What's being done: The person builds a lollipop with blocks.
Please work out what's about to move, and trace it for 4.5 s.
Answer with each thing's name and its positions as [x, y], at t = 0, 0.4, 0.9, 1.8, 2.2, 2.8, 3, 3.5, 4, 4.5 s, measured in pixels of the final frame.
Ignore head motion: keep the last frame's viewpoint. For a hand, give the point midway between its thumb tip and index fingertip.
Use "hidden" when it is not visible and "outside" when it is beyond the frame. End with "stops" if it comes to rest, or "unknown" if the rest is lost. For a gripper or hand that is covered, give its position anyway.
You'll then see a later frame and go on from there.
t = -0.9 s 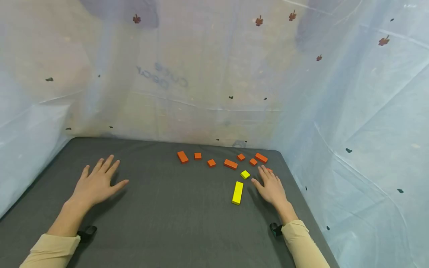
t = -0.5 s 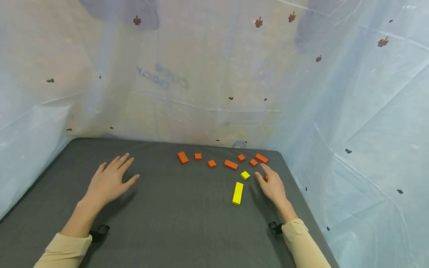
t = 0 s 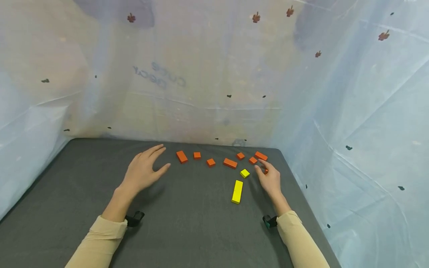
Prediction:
long yellow block: [237, 191] [237, 191] [237, 191] [237, 192] [236, 192] [218, 189] [210, 192] [189, 202] [184, 209] [185, 210]
small yellow square block: [245, 173] [245, 173] [245, 173] [244, 174] [243, 173] [225, 167] [217, 166] [199, 175] [191, 185] [189, 190]
left hand: [164, 158] [194, 159] [223, 172] [235, 193] [233, 193] [215, 191] [206, 194] [185, 205] [179, 212] [180, 215]
right hand: [254, 163] [250, 165] [244, 172] [243, 174] [241, 174] [224, 167] [216, 167] [197, 176] [189, 185] [187, 190]

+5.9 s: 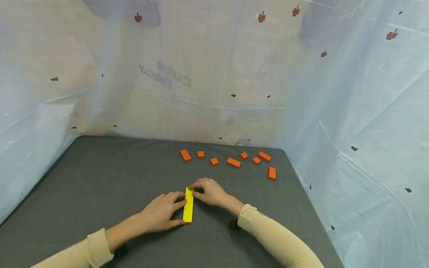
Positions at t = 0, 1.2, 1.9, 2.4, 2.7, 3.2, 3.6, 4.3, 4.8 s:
orange rectangular block: [233, 162] [233, 162] [234, 163] [233, 162] [233, 162] [219, 160] [204, 167] [191, 182] [190, 183]
right hand: [187, 192] [226, 161] [234, 163] [234, 165] [233, 163] [220, 162] [205, 169] [193, 182] [192, 184]

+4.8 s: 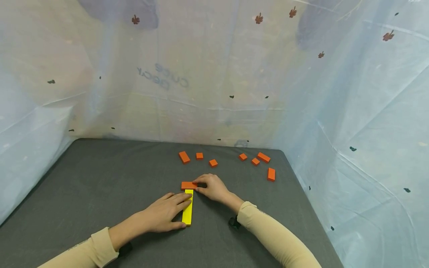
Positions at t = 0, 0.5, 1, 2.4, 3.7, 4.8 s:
small orange square block: [213, 162] [213, 162] [213, 162] [213, 162] [198, 169] [186, 178]
right hand: [191, 186] [191, 187] [191, 187] [210, 163] [196, 169] [183, 179]

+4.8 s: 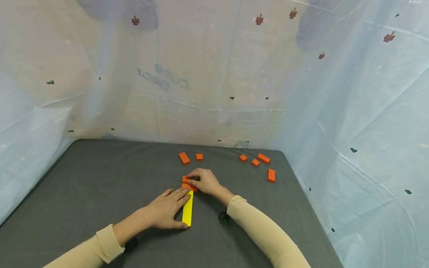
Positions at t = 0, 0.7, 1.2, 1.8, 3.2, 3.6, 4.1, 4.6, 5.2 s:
small orange square block: [199, 156] [199, 156] [199, 156] [199, 156] [199, 163] [199, 167] [196, 177] [194, 180] [194, 180]
right hand: [183, 180] [183, 179] [183, 177] [197, 160] [197, 164] [197, 169] [194, 178] [192, 181] [192, 181]

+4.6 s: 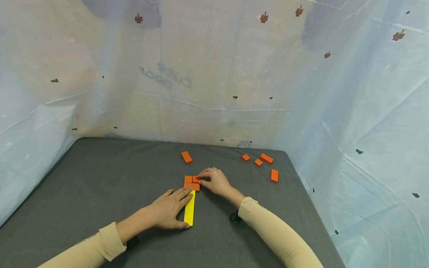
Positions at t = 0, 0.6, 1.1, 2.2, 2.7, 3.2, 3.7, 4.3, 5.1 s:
orange rectangular block: [186, 157] [186, 157] [186, 157] [186, 157] [186, 157] [187, 157] [187, 157] [184, 161] [178, 173]
right hand: [194, 180] [194, 180] [195, 180] [190, 190] [184, 196] stops

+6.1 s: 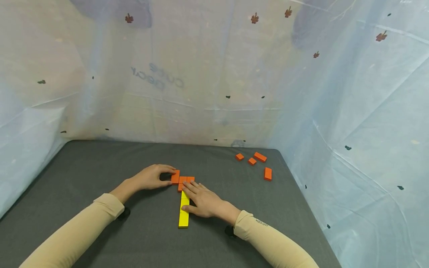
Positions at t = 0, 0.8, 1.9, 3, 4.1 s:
orange rectangular block: [268, 173] [268, 173] [268, 173] [268, 174] [251, 169]

